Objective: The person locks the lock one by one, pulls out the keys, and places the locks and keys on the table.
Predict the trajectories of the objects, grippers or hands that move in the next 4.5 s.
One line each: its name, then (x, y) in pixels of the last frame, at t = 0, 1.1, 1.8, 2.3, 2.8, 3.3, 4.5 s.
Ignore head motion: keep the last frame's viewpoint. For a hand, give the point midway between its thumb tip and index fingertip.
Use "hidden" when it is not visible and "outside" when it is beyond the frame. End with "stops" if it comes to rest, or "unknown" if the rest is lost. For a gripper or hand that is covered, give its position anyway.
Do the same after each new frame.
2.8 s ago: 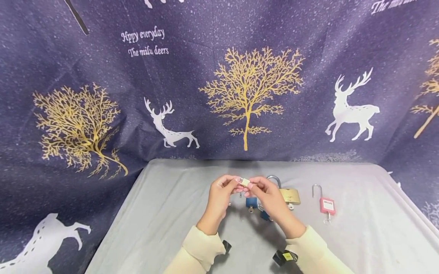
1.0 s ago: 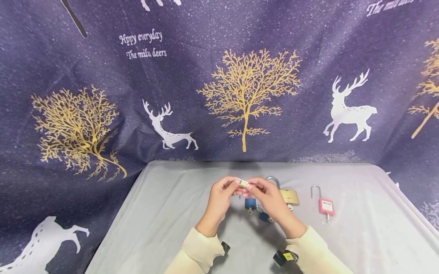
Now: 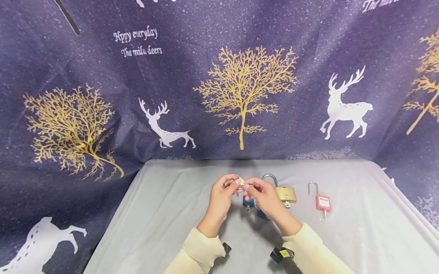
tiny brass padlock: (241, 182) (215, 176) (199, 197) (199, 205) stops
small silver key of the tiny brass padlock: (245, 186) (264, 178) (298, 202) (301, 218) stops
left hand: (239, 180) (214, 175) (199, 197) (198, 205) (197, 200) (214, 193) (222, 192)
right hand: (243, 187) (265, 178) (299, 204) (303, 220) (304, 220) (292, 201) (249, 186)

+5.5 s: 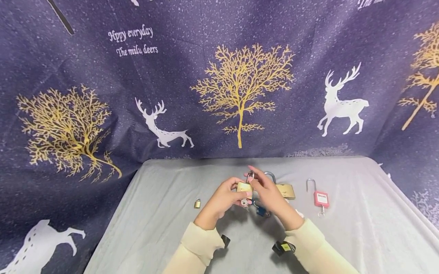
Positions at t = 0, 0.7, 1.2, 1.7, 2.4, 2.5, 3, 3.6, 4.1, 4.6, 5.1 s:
medium brass padlock: (244, 189) (253, 190) (253, 190) (252, 189) (243, 176) (241, 174) (236, 175) (238, 175) (235, 174) (226, 172) (216, 187)
bunch of silver keys: (244, 203) (251, 203) (252, 205) (251, 203) (245, 189) (245, 188) (244, 184) (245, 184) (244, 182) (252, 177) (278, 185)
left hand: (249, 191) (258, 187) (261, 186) (259, 186) (246, 178) (244, 176) (238, 173) (239, 173) (237, 173) (227, 171) (218, 187)
right hand: (248, 173) (254, 169) (257, 172) (255, 173) (249, 174) (249, 179) (243, 184) (245, 182) (244, 181) (251, 177) (276, 184)

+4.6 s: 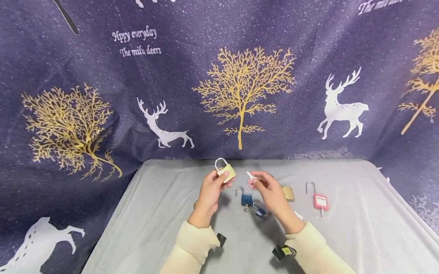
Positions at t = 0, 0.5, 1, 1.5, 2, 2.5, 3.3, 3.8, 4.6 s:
medium brass padlock: (226, 173) (216, 188) (217, 204) (215, 203) (215, 203) (214, 202) stops
bunch of silver keys: (252, 178) (277, 187) (299, 197) (308, 215) (306, 219) hidden hidden hidden hidden
larger blue padlock: (246, 199) (246, 199) (246, 199) (246, 199) (246, 199) (246, 199) (248, 200) (248, 200) (250, 185)
silver key of the larger blue padlock: (246, 209) (246, 209) (246, 209) (246, 209) (246, 209) (246, 209) (246, 209) (246, 209) (247, 196)
left hand: (228, 172) (218, 188) (219, 205) (214, 205) (211, 197) (228, 192) (243, 199) (245, 201) (250, 186)
right hand: (251, 178) (276, 186) (299, 198) (306, 215) (308, 221) (308, 207) (280, 190) (260, 182) (252, 172)

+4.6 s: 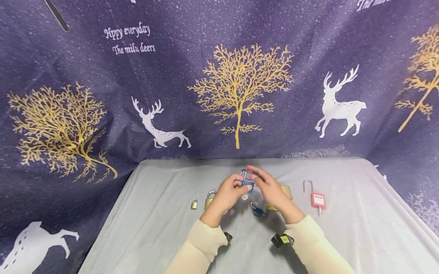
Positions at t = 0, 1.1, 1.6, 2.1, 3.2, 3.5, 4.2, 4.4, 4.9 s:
larger blue padlock: (248, 185) (249, 181) (249, 182) (248, 182) (240, 173) (240, 172) (240, 171) (237, 170) (225, 165)
silver key of the larger blue padlock: (244, 196) (245, 192) (244, 193) (243, 193) (249, 179) (246, 178) (245, 178) (244, 177) (247, 174)
left hand: (247, 186) (251, 182) (252, 181) (251, 181) (239, 172) (238, 171) (237, 170) (236, 169) (222, 163)
right hand: (249, 171) (253, 168) (254, 167) (252, 170) (246, 178) (243, 180) (244, 179) (244, 177) (248, 176)

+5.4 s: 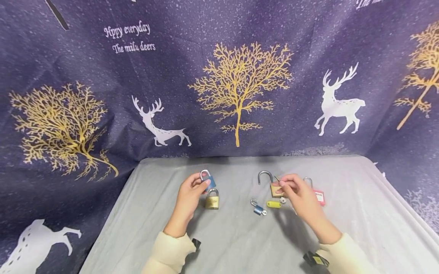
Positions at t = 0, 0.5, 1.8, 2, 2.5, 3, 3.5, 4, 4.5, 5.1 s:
larger blue padlock: (209, 183) (195, 212) (193, 222) stops
silver key of the larger blue padlock: (278, 180) (308, 196) (324, 220) (324, 219) (325, 220) stops
small blue padlock with key: (258, 209) (258, 209) (258, 209) (258, 209) (258, 209) (257, 209) (257, 207) (250, 190) (244, 186) (245, 186)
left hand: (206, 179) (194, 209) (191, 221) (191, 220) (191, 208) (197, 201) (208, 191) (225, 180) (240, 177) (239, 181)
right hand: (280, 184) (311, 199) (329, 222) (326, 218) (293, 207) (259, 209) (255, 211) (248, 192) (245, 185) (245, 186)

